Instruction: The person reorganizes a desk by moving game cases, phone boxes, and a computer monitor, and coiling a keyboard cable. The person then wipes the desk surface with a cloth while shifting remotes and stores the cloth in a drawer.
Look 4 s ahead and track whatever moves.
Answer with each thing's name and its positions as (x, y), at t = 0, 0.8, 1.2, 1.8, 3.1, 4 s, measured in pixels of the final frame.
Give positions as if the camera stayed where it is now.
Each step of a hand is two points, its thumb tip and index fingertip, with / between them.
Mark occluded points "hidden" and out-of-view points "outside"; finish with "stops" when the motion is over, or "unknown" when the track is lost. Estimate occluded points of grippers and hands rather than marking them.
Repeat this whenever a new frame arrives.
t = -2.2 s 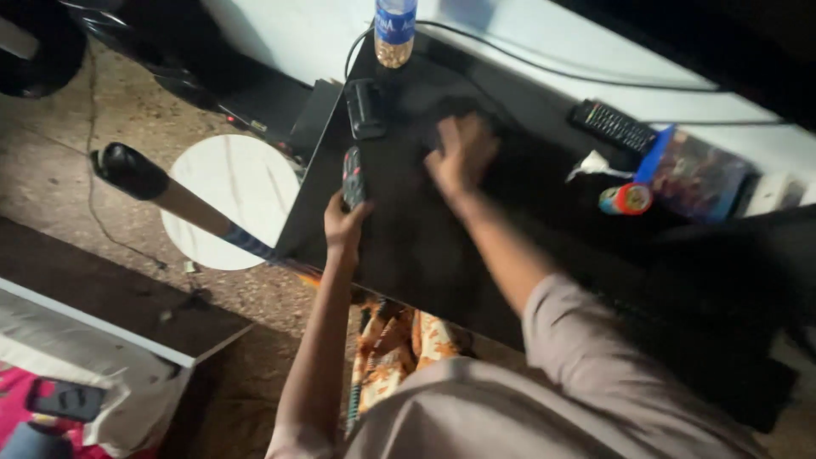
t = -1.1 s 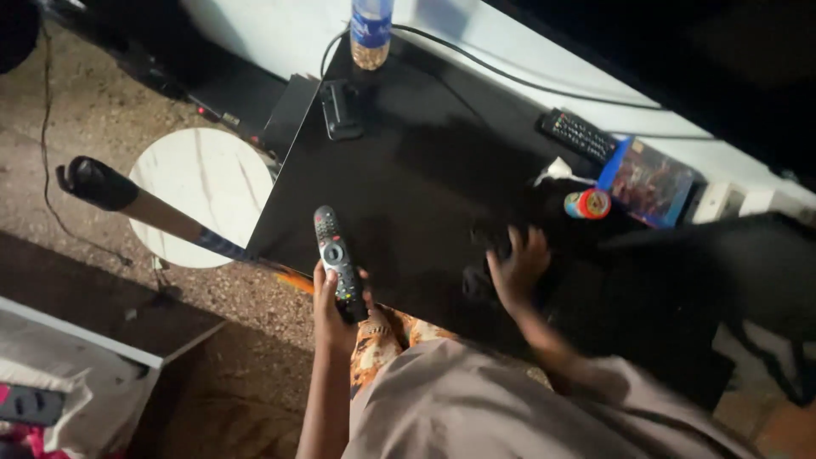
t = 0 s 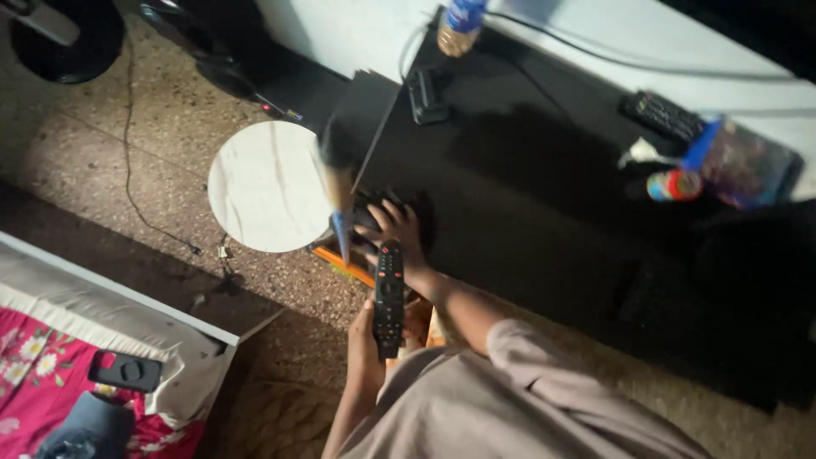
black remote with red buttons: (389, 297) (431, 276) (506, 281) hidden hidden (475, 215)
dark cleaning cloth: (393, 219) (511, 232) (563, 313) (576, 293) (513, 253) (475, 274)
left hand: (368, 302)/(390, 292) (402, 273)/(426, 272) (469, 274)/(493, 270) (533, 277)/(559, 273) (469, 244)/(486, 244) (457, 222)/(479, 218)
right hand: (366, 249)/(357, 229) (485, 230)/(490, 215) (563, 315)/(574, 286) (567, 312)/(584, 281) (505, 241)/(536, 212) (472, 287)/(492, 258)

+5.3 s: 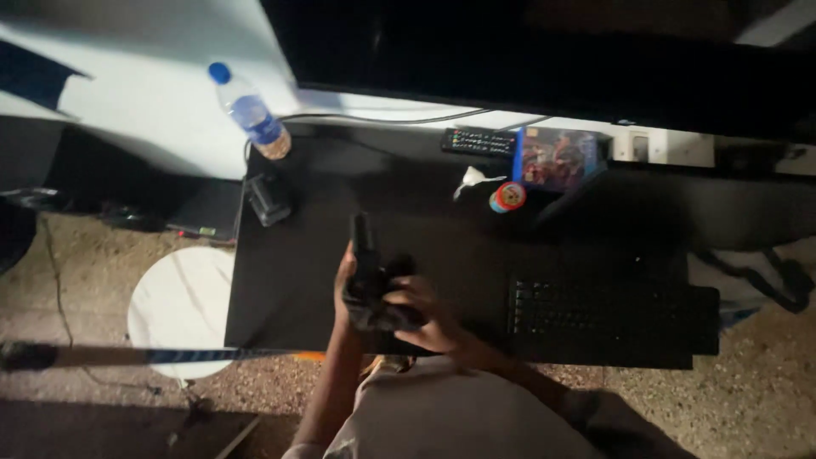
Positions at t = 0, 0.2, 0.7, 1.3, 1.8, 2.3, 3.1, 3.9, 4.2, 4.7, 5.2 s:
black remote with red buttons: (365, 251) (394, 194) (458, 158) (472, 154) (478, 159) stops
dark cleaning cloth: (381, 302) (448, 295) (464, 307) (460, 309) (458, 306) (480, 328) (402, 239) (395, 245) (408, 285) (440, 272) (372, 303)
small black rectangular device: (268, 199) (268, 199) (268, 199) (268, 199) (268, 199) (268, 199) (287, 195) (393, 286) (415, 315) (439, 300) hidden
small crumpled white wrapper: (473, 179) (473, 179) (473, 179) (473, 179) (480, 171) (540, 140) (551, 162) stops
left hand: (351, 249)/(361, 229) (394, 217)/(387, 190) (457, 170)/(463, 155) (466, 159)/(482, 146) (470, 181)/(481, 167) (542, 160)/(547, 151) (321, 204)/(282, 199) (384, 287)/(398, 265) (402, 295)/(414, 277) (428, 301)/(425, 279) (378, 303)/(333, 280)
right hand: (393, 328)/(390, 300) (449, 307)/(459, 279) (472, 327)/(481, 299) (468, 332)/(476, 298) (464, 322)/(474, 292) (469, 318)/(475, 289) (407, 242)/(412, 214) (396, 247)/(398, 212) (410, 271)/(401, 249) (434, 279)/(433, 245) (367, 308)/(363, 273)

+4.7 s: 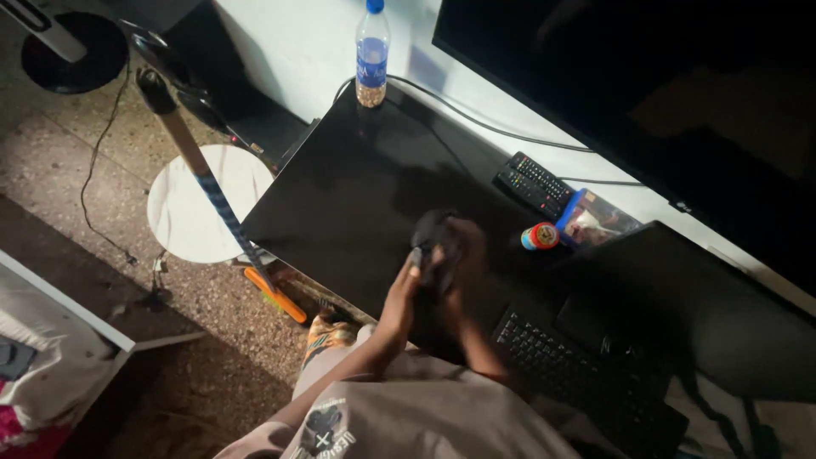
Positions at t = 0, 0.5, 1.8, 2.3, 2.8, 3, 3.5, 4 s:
dark cleaning cloth: (436, 247) (365, 243) (320, 122) (383, 265) (314, 215) (327, 275) (358, 294) (396, 279)
small black rectangular device: (422, 265) hidden (248, 249) (250, 233) (261, 257) (276, 242) (409, 165) (451, 127)
left hand: (409, 274)/(418, 258) (369, 246)/(345, 207) (263, 245)/(285, 246) (265, 225)/(284, 225) (270, 239)/(294, 242) (276, 228)/(308, 240) (422, 190)/(408, 155) (465, 144)/(441, 119)
right hand: (427, 249)/(444, 221) (358, 243)/(373, 215) (290, 133)/(306, 102) (380, 269)/(409, 243) (294, 238)/(294, 207) (314, 294)/(327, 266) (338, 306)/(355, 277) (386, 299)/(404, 265)

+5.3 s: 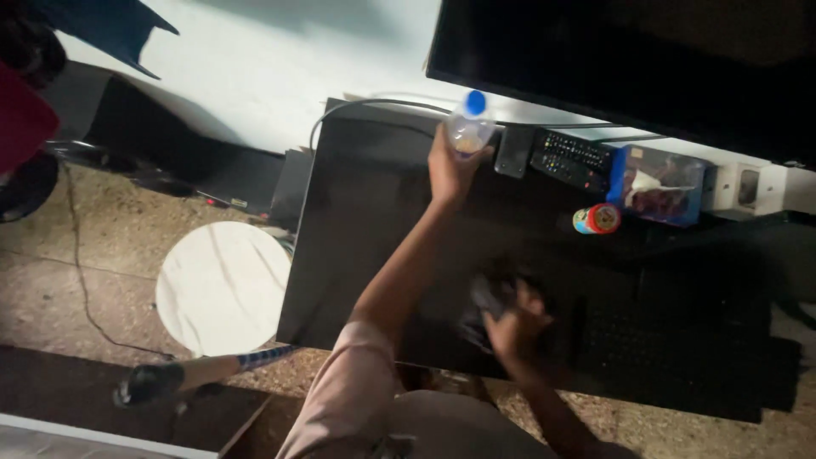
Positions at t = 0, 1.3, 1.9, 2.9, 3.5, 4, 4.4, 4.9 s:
dark cleaning cloth: (500, 306) (384, 317) (547, 392) outside outside outside outside (563, 205)
plastic bottle with blue label: (469, 129) (524, 126) (524, 126) (524, 126) hidden hidden hidden hidden
white desk drawer: hidden hidden hidden (642, 346) (594, 365) (598, 359) (621, 370) (621, 370)
left hand: (492, 147)/(460, 121) (371, 327)/(374, 318) (510, 369)/(518, 362) (610, 355)/(610, 329) (591, 396)/(583, 369) (594, 406)/(586, 382) (615, 434)/(616, 421) (543, 390)/(532, 372)
right hand: (484, 313)/(511, 283) (372, 338)/(371, 310) (509, 383)/(519, 364) outside outside outside (754, 403)/(735, 370) (545, 172)/(553, 157)

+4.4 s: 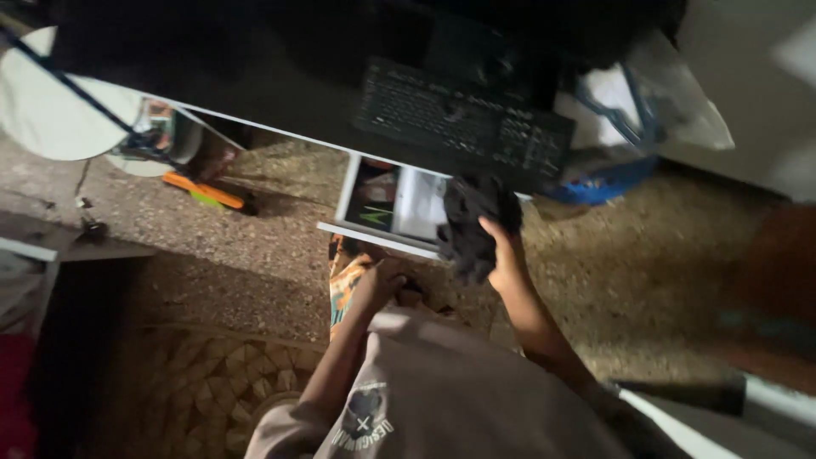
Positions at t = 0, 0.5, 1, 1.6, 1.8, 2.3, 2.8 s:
dark cleaning cloth: (477, 227) outside (214, 150) outside stops
black sunglasses: (465, 212) (465, 212) (465, 212) (465, 212) (465, 212) (429, 207) (419, 237)
left hand: (402, 280)/(405, 269) (317, 220)/(314, 207) (268, 198)/(276, 189) (340, 214)/(346, 208) (400, 221)/(401, 215) (407, 221)/(399, 217) (420, 217)/(418, 208)
right hand: (484, 221)/(487, 201) outside (249, 169)/(248, 141) (396, 159)/(391, 157) (467, 241)/(469, 234) (439, 220)/(440, 215) (436, 251)/(435, 236)

